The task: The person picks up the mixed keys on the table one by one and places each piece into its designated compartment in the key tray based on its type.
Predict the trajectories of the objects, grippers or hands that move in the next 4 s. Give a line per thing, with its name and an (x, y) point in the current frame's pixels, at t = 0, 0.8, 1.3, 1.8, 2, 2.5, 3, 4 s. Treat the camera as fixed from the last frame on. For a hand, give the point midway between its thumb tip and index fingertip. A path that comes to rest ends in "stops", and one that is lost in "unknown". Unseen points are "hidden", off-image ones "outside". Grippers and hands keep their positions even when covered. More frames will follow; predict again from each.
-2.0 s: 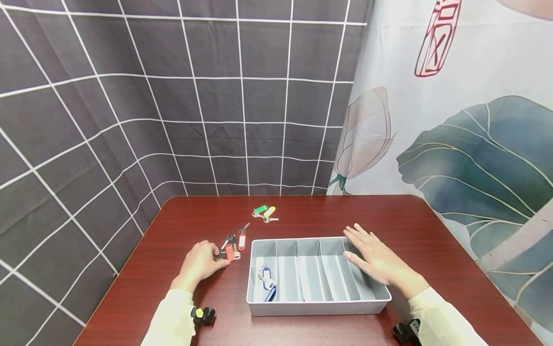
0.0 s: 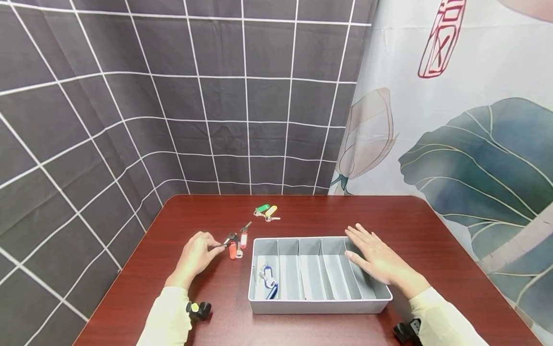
key with black tag: (219, 247) (230, 240) (238, 238) (246, 235) (251, 236) (278, 236) (294, 241) (302, 245)
left hand: (225, 251) (232, 246) (237, 244) (248, 241) (253, 240) (279, 240) (296, 244) (304, 248)

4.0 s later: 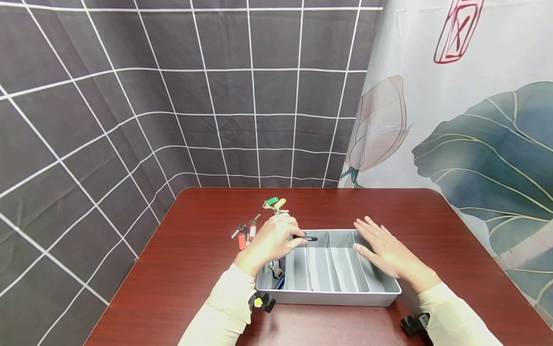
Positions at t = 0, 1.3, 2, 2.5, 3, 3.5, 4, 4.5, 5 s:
key with black tag: (308, 238) (299, 244) (299, 240) (296, 245) (293, 256) stops
left hand: (310, 242) (300, 247) (300, 244) (298, 244) (297, 243) (293, 235) (272, 225) (252, 222) (246, 227)

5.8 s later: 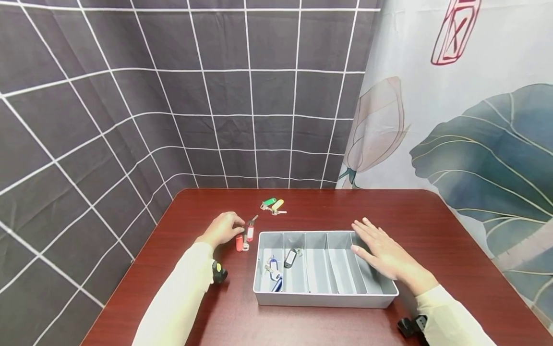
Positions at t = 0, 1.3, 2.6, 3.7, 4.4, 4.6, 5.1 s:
left hand: (246, 228) (226, 234) (231, 232) stops

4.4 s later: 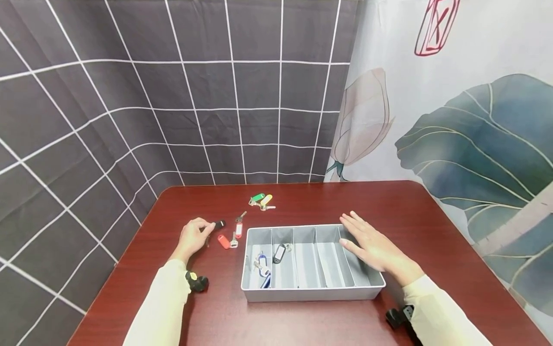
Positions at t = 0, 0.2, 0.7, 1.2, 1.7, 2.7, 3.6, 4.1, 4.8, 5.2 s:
key with black tag: (219, 226) (218, 227) (218, 226) (219, 227) (222, 223) (224, 216) (246, 211) (271, 223) (291, 231) (293, 238)
left hand: (217, 229) (216, 228) (216, 229) (217, 229) (221, 225) (222, 219) (245, 214) (267, 225) (288, 234) (291, 242)

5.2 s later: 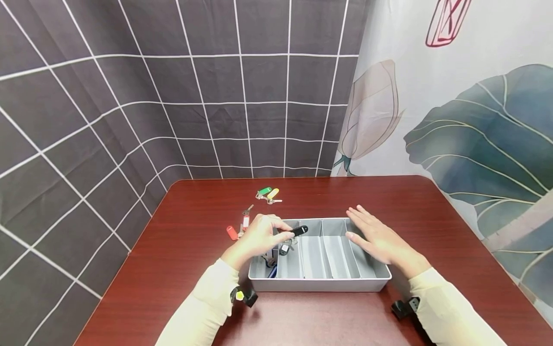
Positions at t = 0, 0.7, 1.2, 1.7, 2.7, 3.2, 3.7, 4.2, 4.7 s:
key with black tag: (299, 231) (292, 235) (290, 235) (289, 245) stops
left hand: (297, 235) (290, 239) (289, 240) (288, 240) (267, 226) (245, 224) (234, 227) (235, 231) (238, 232)

